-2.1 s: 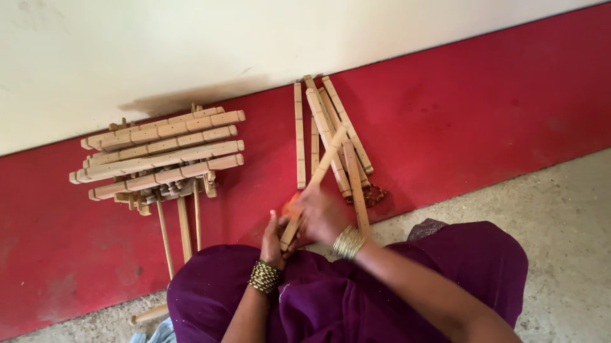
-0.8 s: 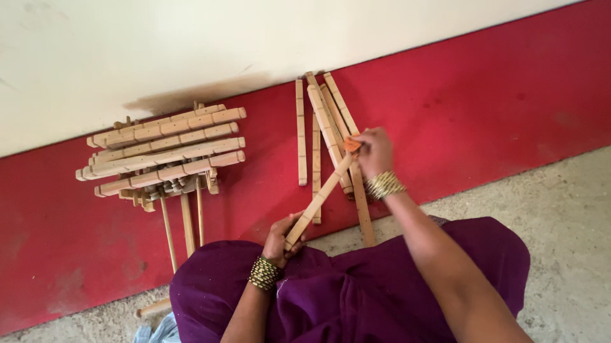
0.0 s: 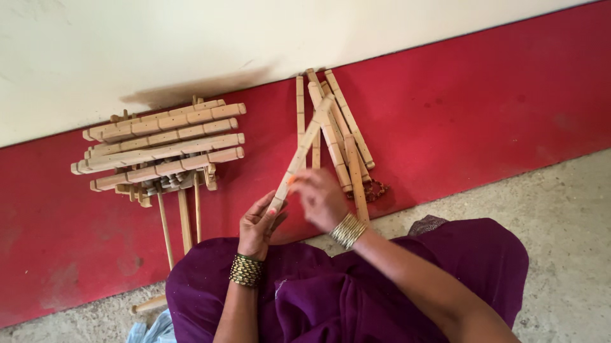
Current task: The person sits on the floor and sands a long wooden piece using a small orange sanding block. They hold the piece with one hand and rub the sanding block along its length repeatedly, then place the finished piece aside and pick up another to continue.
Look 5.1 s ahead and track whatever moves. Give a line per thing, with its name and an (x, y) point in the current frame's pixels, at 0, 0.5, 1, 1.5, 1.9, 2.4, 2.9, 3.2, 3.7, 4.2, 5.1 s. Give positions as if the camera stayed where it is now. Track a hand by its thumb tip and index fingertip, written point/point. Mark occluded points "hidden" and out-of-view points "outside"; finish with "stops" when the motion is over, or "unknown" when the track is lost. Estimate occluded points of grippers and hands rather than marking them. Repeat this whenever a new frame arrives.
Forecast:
long grooved wooden stick: (302, 154) (313, 171) (310, 170) (313, 180) (321, 180) (316, 177) (316, 176) (316, 184) (315, 176) (323, 175) (325, 174)
small orange sanding pad: (292, 181) (337, 145) (275, 208) (362, 138) (276, 206) (333, 161) (329, 156) (374, 151) (372, 142) (314, 180) (300, 181)
left hand: (274, 211)/(273, 194) (267, 208)/(277, 196) (264, 202)/(276, 193) (260, 203)/(279, 198) (259, 205)/(277, 206) (251, 203)/(277, 199) (249, 203)/(275, 199) (251, 202)/(272, 196) (245, 202)/(270, 201) (260, 205)/(279, 202) (260, 203)/(281, 196)
right hand: (299, 189)/(292, 189) (344, 150)/(339, 147) (279, 214)/(276, 213) (362, 143)/(359, 144) (283, 201)/(276, 195) (334, 161)/(331, 163) (331, 161)/(328, 160) (376, 147)/(372, 139) (378, 142)/(376, 132) (319, 184)/(311, 182) (313, 191)/(301, 184)

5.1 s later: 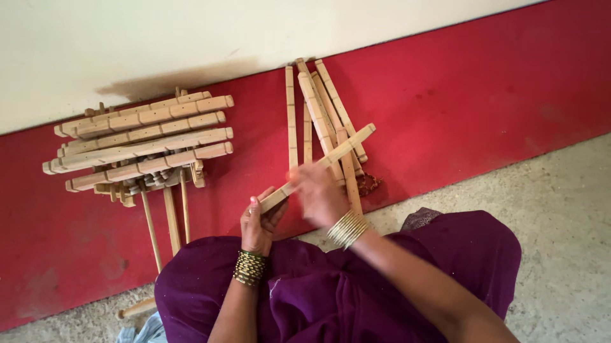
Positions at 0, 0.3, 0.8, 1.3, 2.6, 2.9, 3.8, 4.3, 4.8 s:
long grooved wooden stick: (317, 168) (319, 168) (313, 168) (312, 175) (308, 175) (311, 185) (309, 182) (306, 174) (303, 173)
small orange sanding pad: (292, 176) (298, 173) (294, 176) (356, 139) (275, 186) (359, 142) (347, 137) (288, 173) (277, 181)
left hand: (251, 199)/(272, 191) (249, 199)/(272, 192) (249, 199)/(270, 191) (252, 200)/(273, 190) (242, 205)/(265, 205) (247, 202)/(271, 205) (239, 204)/(268, 204) (233, 206)/(262, 203) (234, 207)/(261, 204)
right hand: (305, 185)/(293, 179) (307, 175)/(304, 179) (303, 179)/(293, 175) (354, 141)/(353, 142) (288, 196)/(274, 186) (359, 143)/(356, 140) (347, 142)/(348, 143) (306, 179)/(297, 181) (293, 188)/(288, 191)

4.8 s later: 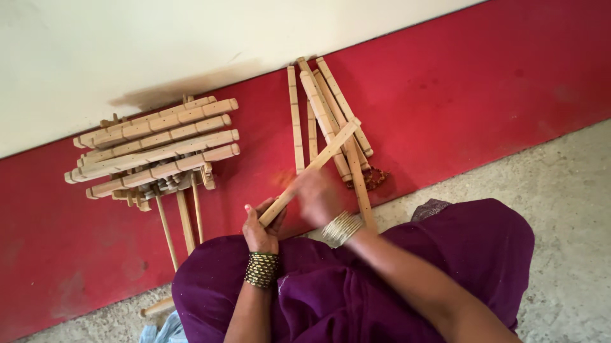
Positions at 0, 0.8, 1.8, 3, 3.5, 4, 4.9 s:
small orange sanding pad: (284, 180) (363, 135) (324, 142) (268, 203) (344, 137) (273, 194) (264, 197)
left hand: (245, 207)/(271, 203) (245, 204)/(268, 201) (239, 203)/(257, 196) (255, 204)/(270, 195) (252, 202)/(267, 193) stops
right hand: (301, 185)/(296, 188) (369, 131)/(367, 125) (335, 155)/(329, 152) (280, 209)/(275, 212) (349, 147)/(347, 148) (287, 192)/(283, 193) (284, 205)/(270, 197)

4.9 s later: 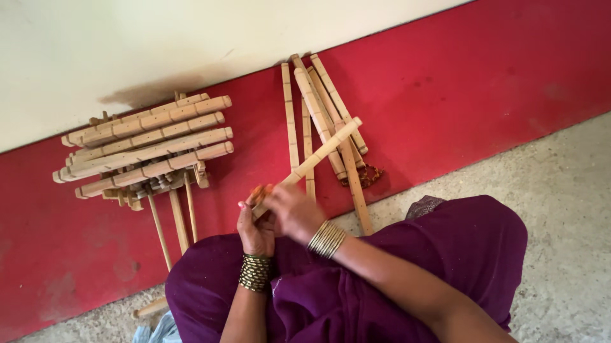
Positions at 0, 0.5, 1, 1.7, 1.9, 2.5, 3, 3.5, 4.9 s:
small orange sanding pad: (259, 195) (362, 138) (368, 126) (298, 169) (299, 169) (301, 168) (322, 141) hidden (273, 195)
left hand: (240, 203)/(261, 189) (240, 201)/(253, 192) (227, 200)/(250, 196) (240, 200)/(261, 195) (244, 198)/(262, 194) (238, 202)/(262, 192) (235, 201)/(261, 192) (245, 199)/(267, 190) (246, 199)/(279, 190)
right hand: (279, 203)/(265, 195) (361, 139)/(361, 131) (370, 131)/(365, 122) (304, 175)/(298, 176) (269, 203)/(261, 200) (313, 173)/(304, 167) (330, 141)/(325, 139) (281, 199)/(274, 194) (278, 199)/(276, 195)

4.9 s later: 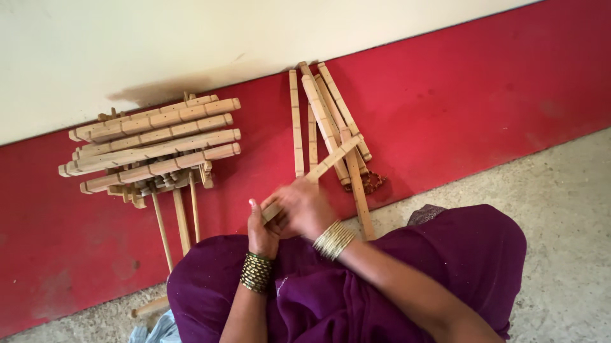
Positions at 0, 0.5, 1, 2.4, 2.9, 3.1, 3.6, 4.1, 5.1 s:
small orange sanding pad: (277, 197) (367, 143) (260, 206) (375, 129) (375, 133) (361, 140) (263, 213) (331, 162) (287, 184)
left hand: (249, 201)/(282, 194) (248, 203)/(284, 196) (243, 206)/(280, 193) (239, 204)/(261, 193) (234, 201)/(266, 195) (237, 202)/(265, 194) (255, 205)/(273, 194) (254, 209)/(273, 198) (240, 205)/(272, 195)
right hand: (282, 202)/(280, 198) (361, 135)/(362, 134) (266, 222)/(258, 211) (377, 130)/(375, 122) (373, 134)/(373, 128) (361, 141)/(363, 135) (282, 207)/(275, 205) (334, 163)/(330, 162) (291, 194)/(284, 185)

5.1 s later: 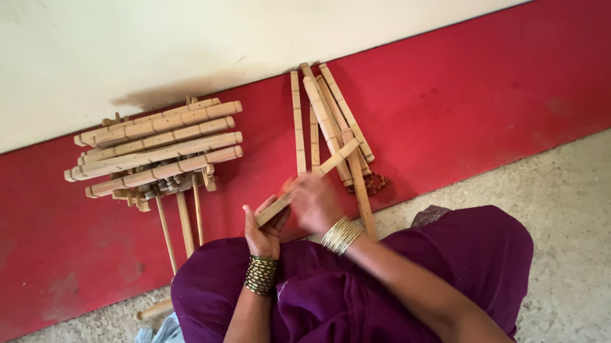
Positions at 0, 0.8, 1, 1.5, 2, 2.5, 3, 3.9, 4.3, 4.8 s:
long grooved wooden stick: (308, 180) (310, 183) (312, 186) (314, 191) (315, 179) (316, 179) (316, 188) (314, 175) stops
small orange sanding pad: (289, 186) (321, 166) (267, 208) (372, 145) (371, 139) (262, 210) (378, 142) (303, 174) (338, 155) (329, 152)
left hand: (243, 208)/(275, 197) (245, 209)/(274, 202) (247, 208)/(272, 203) (247, 207)/(274, 203) (256, 202)/(277, 198) (252, 206)/(275, 210) (267, 207)/(283, 201) (271, 211)/(272, 188) (266, 202)/(272, 186) (250, 202)/(259, 183)
right hand: (294, 196)/(286, 187) (325, 171)/(323, 168) (277, 215)/(269, 208) (372, 142)/(368, 137) (373, 135)/(372, 132) (268, 220)/(263, 211) (377, 139)/(375, 135) (314, 174)/(308, 171) (341, 156)/(337, 154) (339, 152)/(335, 152)

